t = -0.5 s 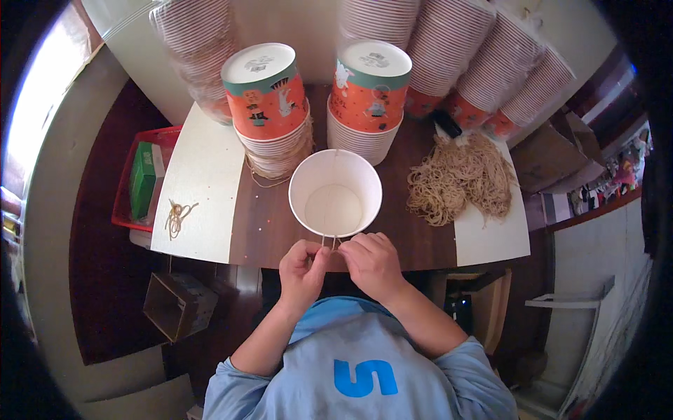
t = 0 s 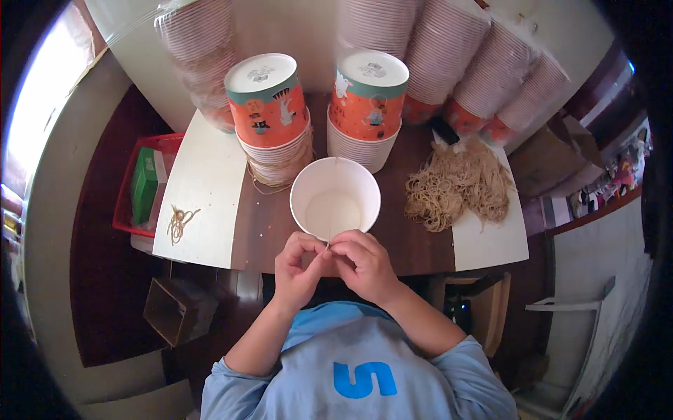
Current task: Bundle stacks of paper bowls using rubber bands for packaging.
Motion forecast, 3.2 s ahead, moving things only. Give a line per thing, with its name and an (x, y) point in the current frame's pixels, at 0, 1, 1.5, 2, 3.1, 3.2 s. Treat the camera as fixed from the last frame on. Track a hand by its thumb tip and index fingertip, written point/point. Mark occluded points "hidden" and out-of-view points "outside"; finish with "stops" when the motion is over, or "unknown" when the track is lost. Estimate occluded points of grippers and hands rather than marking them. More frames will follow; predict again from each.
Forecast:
orange printed paper bowl: (334, 199) (305, 207) (259, 204) (251, 77) (261, 97) (261, 97)
orange printed paper bowl: (368, 97) (368, 97) (368, 97) (368, 97) (383, 49) (387, 39)
left hand: (328, 253)/(325, 252) (343, 266)/(338, 266) (252, 269)/(212, 210) (261, 117)/(205, 77) (303, 223)/(276, 198) (302, 223)/(276, 198)
right hand: (335, 259)/(335, 250) (331, 177)/(327, 153) (349, 217)/(316, 174) (284, 85)/(290, 59) (403, 61)/(413, 45) (414, 50)/(425, 35)

